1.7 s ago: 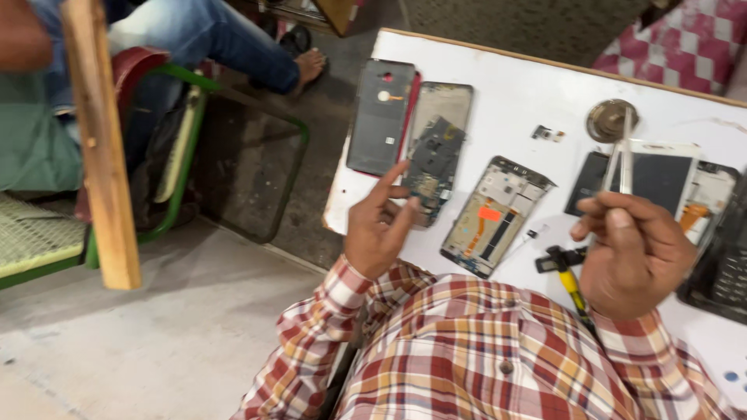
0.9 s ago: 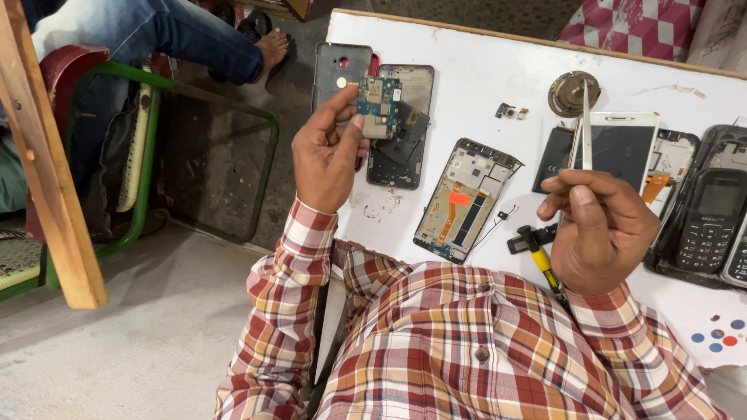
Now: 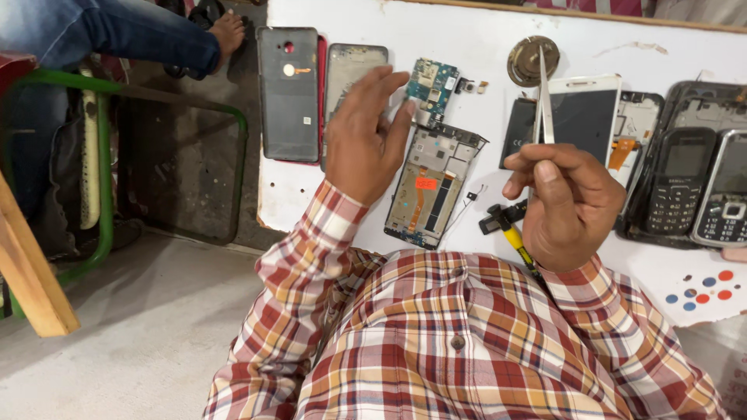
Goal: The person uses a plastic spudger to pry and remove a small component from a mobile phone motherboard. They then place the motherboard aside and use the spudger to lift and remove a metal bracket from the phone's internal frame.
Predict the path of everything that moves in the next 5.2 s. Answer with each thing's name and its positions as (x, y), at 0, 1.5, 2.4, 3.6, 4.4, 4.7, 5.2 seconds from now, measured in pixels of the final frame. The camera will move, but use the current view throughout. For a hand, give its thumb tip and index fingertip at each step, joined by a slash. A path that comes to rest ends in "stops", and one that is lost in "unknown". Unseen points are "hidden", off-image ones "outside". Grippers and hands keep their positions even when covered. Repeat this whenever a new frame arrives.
blue phone motherboard: (431, 90) (426, 116) stops
phone internal frame with orange sticker: (432, 187) (421, 202) (375, 225) (357, 216) (409, 174) (417, 177) (419, 180)
thin flat silver spudger: (545, 103) (557, 101) (473, 142) (493, 81) (481, 178) (485, 181) (488, 178)
left hand: (408, 109)/(401, 78) (422, 241)/(405, 140) (367, 272)/(384, 188) (366, 261)/(347, 167) (412, 185)/(362, 112) (416, 189)/(374, 114) (407, 186)/(375, 120)
right hand: (548, 166)/(531, 156) (542, 164)/(530, 144) (465, 198)/(475, 189) (477, 137)/(498, 125) (462, 208)/(464, 190) (465, 201)/(466, 195) (457, 208)/(467, 191)

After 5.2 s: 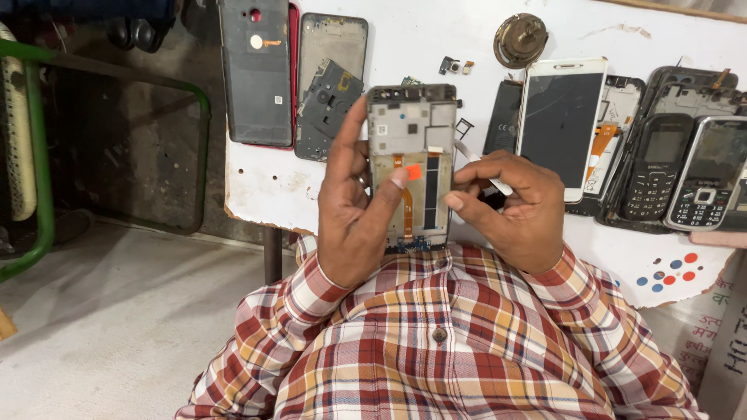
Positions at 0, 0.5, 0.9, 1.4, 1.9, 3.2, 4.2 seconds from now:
phone internal frame with orange sticker: (412, 168) (424, 170) (417, 168) (409, 164) (430, 179) (417, 161) (398, 152)
thin flat silver spudger: (482, 166) (492, 146) (494, 123) (480, 129) (512, 116) (499, 118) (474, 132)
left hand: (399, 175)/(365, 101) (411, 180)/(380, 106) (405, 172)/(372, 104) (393, 172)/(358, 103) (416, 185)/(389, 110) (407, 172)/(356, 93) (391, 173)/(326, 103)
right hand: (450, 197)/(460, 179) (461, 177)/(469, 168) (490, 164)/(482, 154) (479, 175)/(468, 168) (470, 180)/(485, 170) (498, 169)/(488, 163) (468, 170)/(471, 153)

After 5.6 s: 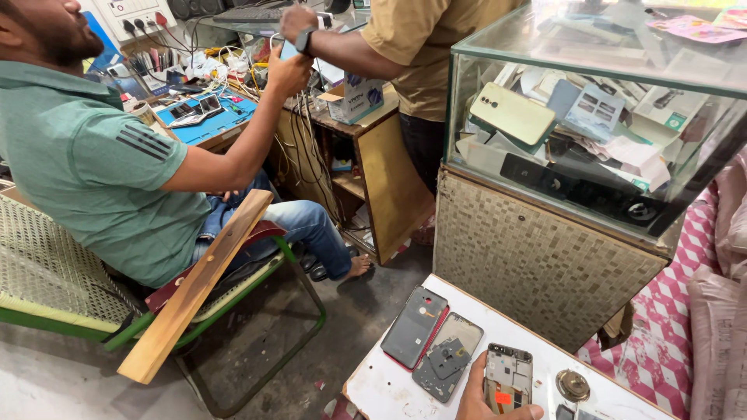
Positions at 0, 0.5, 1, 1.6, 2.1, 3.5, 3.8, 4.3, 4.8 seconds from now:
phone internal frame with orange sticker: (508, 385) (510, 383) (523, 401) (541, 400) (528, 396) (520, 397) (519, 397) (529, 403) outside
left hand: (530, 398)/(498, 349) (526, 392)/(499, 347) (538, 409)/(505, 354) (542, 407)/(515, 351) (563, 412)/(524, 359) (551, 400)/(520, 363) (553, 400)/(521, 363) outside/(528, 367) outside/(545, 390)

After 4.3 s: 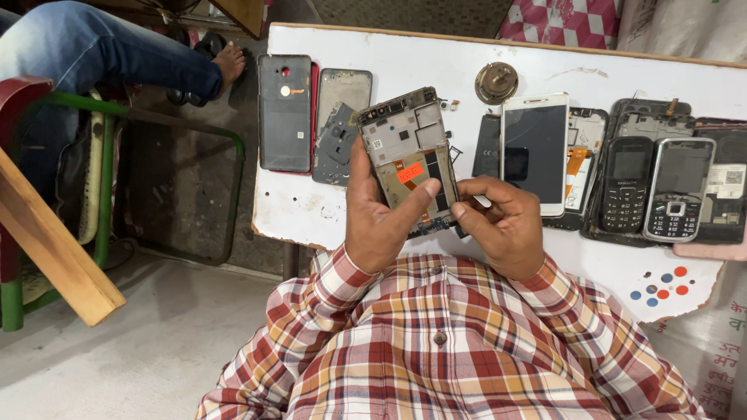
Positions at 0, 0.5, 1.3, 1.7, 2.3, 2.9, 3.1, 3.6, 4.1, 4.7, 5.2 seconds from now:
phone internal frame with orange sticker: (411, 165) (435, 188) (444, 203) (444, 202) (436, 209) (439, 204) (444, 206) (384, 207) (350, 201) (295, 186) (294, 185)
thin flat silver spudger: hidden hidden hidden hidden (455, 168) (459, 157) (468, 159) (486, 160) (465, 197) (479, 227) (477, 218)
left hand: (432, 183)/(394, 124) (435, 202)/(423, 141) (421, 183)/(441, 166) (423, 185)/(437, 171) (435, 186)/(434, 170) (431, 194)/(439, 174) (442, 214)/(445, 194) (365, 168)/(372, 155) (323, 150)/(329, 137) (250, 154)/(264, 147) (250, 154)/(261, 148)
right hand: (457, 206)/(453, 192) (470, 195)/(463, 178) (468, 200)/(465, 200) (463, 204)/(462, 205) (461, 209)/(456, 206) (460, 213)/(456, 201) (459, 216)/(454, 200) (469, 212)/(468, 169) (521, 211)/(498, 197) (504, 189)/(481, 204) (468, 212)/(463, 232)

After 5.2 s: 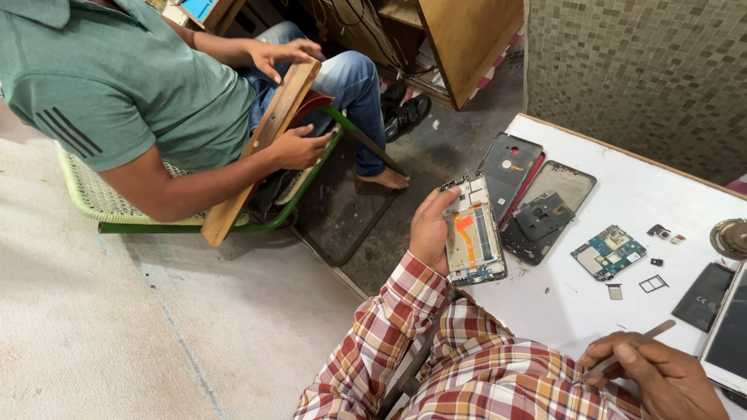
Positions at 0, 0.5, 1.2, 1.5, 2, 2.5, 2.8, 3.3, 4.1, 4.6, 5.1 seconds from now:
phone internal frame with orange sticker: (472, 230) (470, 230) (534, 308) (553, 325) (558, 327) (564, 331) (564, 334) (576, 303) (562, 330) (569, 331) (555, 304)
thin flat silver spudger: (628, 349) (632, 341) (680, 355) (710, 356) (713, 373) (698, 361) (692, 336) (729, 327) (647, 284) (647, 282) (641, 299)
left hand: (451, 191)/(461, 190) (459, 189)/(466, 186) (563, 296)/(571, 290) (588, 319)/(598, 308) (590, 325)/(596, 313) (597, 328)/(598, 313) (595, 331)/(599, 319) (601, 272)/(613, 238) (610, 320)/(635, 283) (618, 323)/(646, 287) (578, 280)/(593, 250)
right hand: (621, 338)/(602, 354) (619, 342)/(599, 342) (627, 357)/(628, 344) (654, 346)/(667, 337) (650, 348)/(660, 339) (648, 345)/(654, 338) (643, 340)/(641, 329) (699, 337)/outside (618, 326)/(632, 315) (622, 325)/(634, 317) (632, 329)/(632, 317)

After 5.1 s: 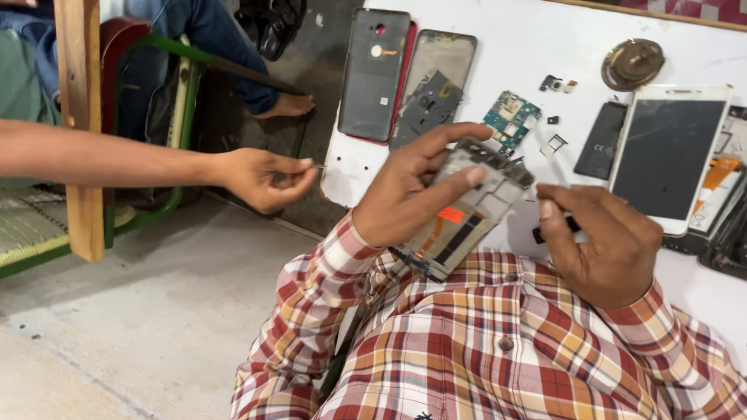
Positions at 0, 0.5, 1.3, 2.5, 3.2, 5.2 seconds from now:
phone internal frame with orange sticker: (461, 210) (282, 219) (299, 208) (300, 196) (298, 196) (360, 219)
thin flat silver spudger: (552, 167) (431, 186) (363, 207) stops
left hand: (477, 175)/(489, 132) (279, 178)/(285, 138) (284, 174)/(287, 134) (280, 162)/(279, 130) (279, 160)/(287, 139) (346, 186)/(352, 177)
right hand: (547, 204)/(546, 191) (490, 236)/(500, 205) (383, 207)/(378, 193) (392, 237)/(389, 225) (389, 231)/(383, 221) unknown

